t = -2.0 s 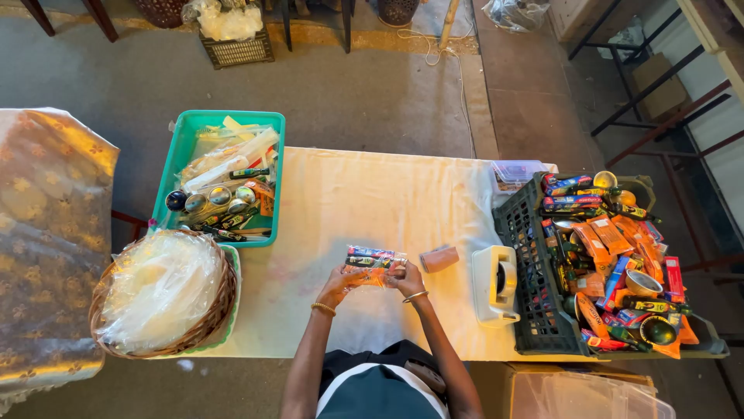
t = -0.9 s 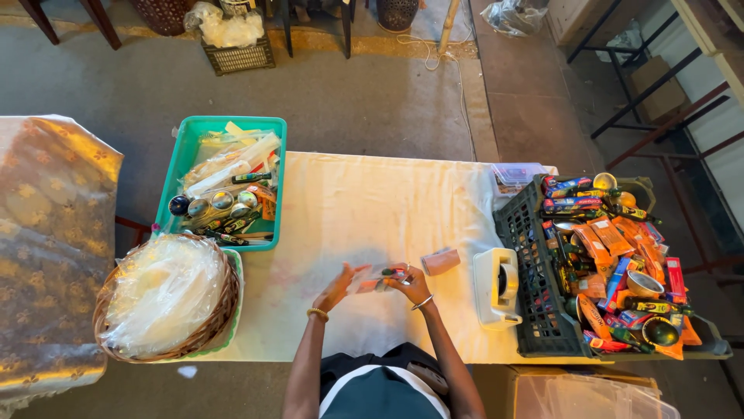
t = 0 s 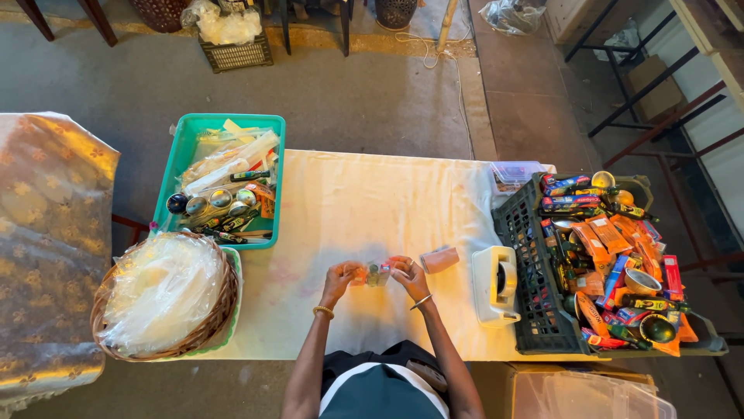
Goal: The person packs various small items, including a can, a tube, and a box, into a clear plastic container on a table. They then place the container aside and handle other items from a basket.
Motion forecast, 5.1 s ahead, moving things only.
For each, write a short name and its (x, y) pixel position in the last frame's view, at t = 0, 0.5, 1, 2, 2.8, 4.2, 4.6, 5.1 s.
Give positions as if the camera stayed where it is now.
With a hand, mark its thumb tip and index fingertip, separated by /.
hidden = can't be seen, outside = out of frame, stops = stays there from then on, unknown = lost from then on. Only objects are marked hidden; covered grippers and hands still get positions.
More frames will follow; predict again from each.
clear packet of toiletries: (372, 274) (370, 273) (370, 274) (369, 272) (375, 255) (388, 257) stops
left hand: (359, 270)/(363, 265) (351, 263)/(355, 258) (347, 262)/(349, 260) (349, 262)/(350, 255) (356, 274)/(359, 271) (367, 295)/(366, 274) (370, 302)/(371, 281) (372, 303)/(373, 282)
right hand: (391, 271)/(392, 258) (397, 266)/(395, 264) (400, 266)/(395, 265) (390, 268)/(392, 257) (401, 281)/(402, 279) (558, 397)/(587, 418) (554, 400)/outside outside

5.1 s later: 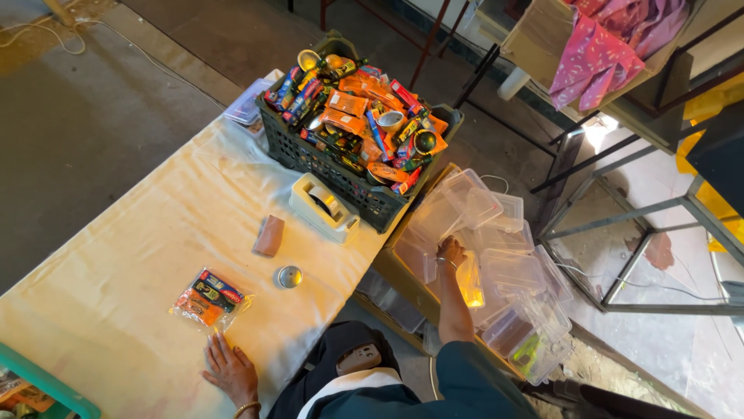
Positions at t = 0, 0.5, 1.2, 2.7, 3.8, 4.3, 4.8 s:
clear plastic hinged container: hidden hidden hidden (305, 262) (173, 320) (177, 295) (217, 300)
small round metal tin: hidden (477, 215) (389, 86) (365, 96) stops
left hand: (236, 344)/(218, 330) (240, 343)/(222, 329) (241, 340)/(220, 327) (261, 352)/(217, 307) (189, 329)/(155, 324) (143, 360)/(154, 335) (163, 343)/(175, 324)
right hand: (438, 245)/(447, 240) (476, 217)/(482, 216) (377, 85)/(382, 77) (326, 232)/(324, 193) (214, 343)/(192, 307) (235, 244)/(218, 263) (244, 248)/(229, 278)

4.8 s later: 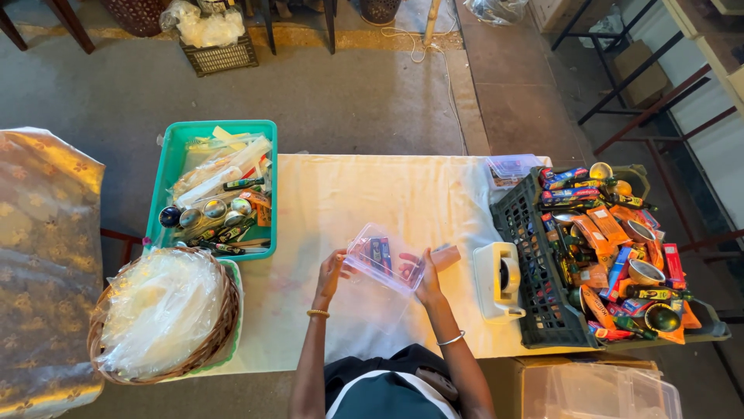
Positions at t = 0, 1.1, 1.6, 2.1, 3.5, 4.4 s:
clear packet of toiletries: (372, 255) (372, 255) (371, 248) (413, 241) (375, 276) (372, 275)
clear plastic hinged container: (384, 261) (337, 249) (331, 253) (339, 261) (375, 257) (375, 257)
left hand: (341, 253)/(350, 249) (306, 254)/(296, 250) (303, 258)/(294, 256) (313, 265)/(301, 263) (358, 288)/(370, 262) (358, 290)/(363, 268)
right hand: (430, 246)/(401, 254) (384, 271)/(384, 282) (392, 263)/(390, 264) (436, 252)/(434, 249) (399, 260)/(392, 265) (391, 262)/(400, 247)

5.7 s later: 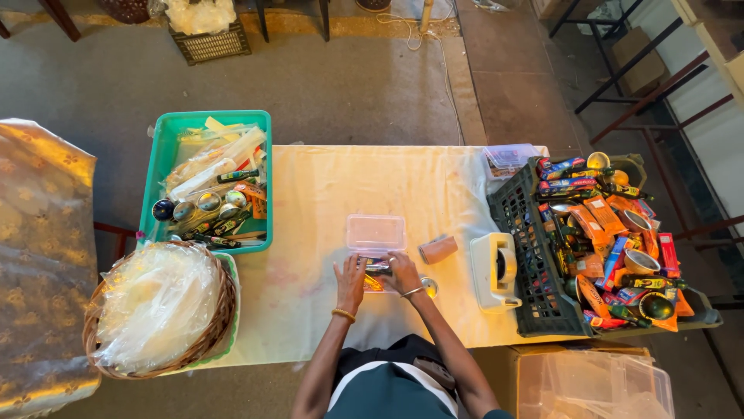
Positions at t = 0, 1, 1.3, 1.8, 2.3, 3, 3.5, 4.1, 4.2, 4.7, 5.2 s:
clear packet of toiletries: (375, 272) (377, 273) (375, 272) (375, 272) (375, 272) (373, 269) (371, 267) (373, 259) stops
small round metal tin: (428, 286) (428, 286) (428, 286) (422, 271) (397, 280) (400, 279) (399, 276) (399, 272) (398, 272) stops
stack of brown sachets: (438, 248) (438, 248) (438, 248) (460, 265) (453, 266) stops
left hand: (357, 276)/(363, 256) (365, 281)/(363, 257) (366, 281)/(363, 260) (362, 277)/(347, 259) (365, 275)/(348, 257) (389, 293)/(403, 274) (389, 286)/(400, 269) (385, 287)/(388, 272) (387, 288)/(385, 283) (346, 268)/(336, 261) (350, 266)/(342, 261)
right hand: (380, 276)/(382, 256) (388, 256)/(401, 245) (406, 258)/(423, 250) (412, 268)/(425, 261) (392, 275)/(401, 268) (402, 271)/(414, 249) (415, 237)/(408, 234) (402, 256)/(412, 243) (401, 257)/(410, 246) (394, 270)/(403, 258) (395, 276)/(410, 281)

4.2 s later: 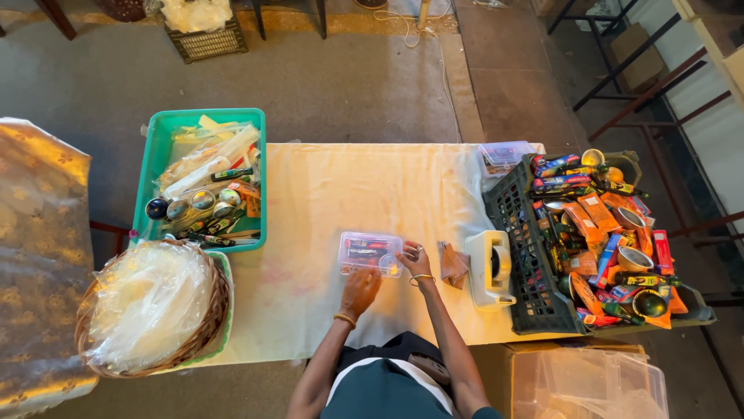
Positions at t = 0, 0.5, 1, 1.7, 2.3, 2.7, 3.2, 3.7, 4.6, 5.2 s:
clear packet of toiletries: (366, 254) (361, 251) (366, 252) (386, 219) (478, 115) (474, 129) (483, 134) (495, 105) stops
clear plastic hinged container: (371, 253) (367, 252) (371, 253) (391, 218) (482, 118) (478, 132) (488, 136) (498, 107) stops
small round metal tin: (392, 267) (385, 263) (388, 264) (410, 222) (467, 169) (494, 144) (505, 149) (508, 140) hidden hidden
orange sachet: (582, 222) (582, 222) (582, 222) (582, 222) (582, 222) (582, 222) (582, 222) (582, 222) (559, 163) (382, 223)
left hand: (383, 284)/(380, 278) (341, 264)/(331, 257) (345, 262)/(338, 257) (377, 257)/(375, 255) unknown
right hand: (397, 252)/(406, 241) (389, 265)/(399, 254) (391, 272)/(406, 276) (391, 246)/(390, 249) (478, 137)/(489, 147) (480, 153)/(489, 163) (487, 164)/(494, 174) (445, 177)/(460, 185) (547, 164)/(552, 162) (506, 179)/(512, 170)

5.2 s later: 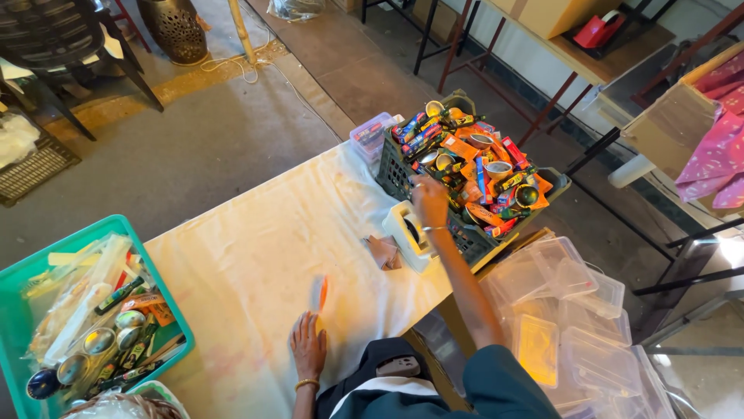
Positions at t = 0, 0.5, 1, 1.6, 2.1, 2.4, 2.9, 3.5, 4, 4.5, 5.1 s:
orange sachet: (320, 293) (298, 293) stops
black and yellow tube: hidden (441, 164) (342, 254) (321, 295) (321, 295) (321, 295) (321, 295) (321, 295) (341, 296) (298, 301) (273, 310)
small round metal tin: (499, 169) (499, 169) (499, 169) (493, 173) (343, 252) (310, 262) stops
blue and red toothpaste box: (480, 178) (480, 178) (480, 178) (480, 178) (480, 178) (480, 178) (478, 178) (346, 266) stops
left hand: (324, 331)/(314, 314) (322, 329)/(312, 314) (321, 329)/(313, 316) (317, 329)/(308, 317) (319, 330)/(310, 317) (318, 329)/(310, 316) (318, 329)/(310, 317) (317, 321)/(286, 307) (336, 305)/(335, 286) (308, 296)/(301, 289) (280, 298)/(282, 305)
right hand: (411, 190)/(412, 180) (435, 178)/(429, 166) (356, 254)/(347, 249) (479, 171)/(485, 163) (425, 200)/(429, 188) (469, 172)/(489, 161) (450, 172)/(461, 166) (370, 251)/(374, 237) (380, 259)/(379, 251) (308, 292)/(306, 281) (285, 304)/(283, 293)

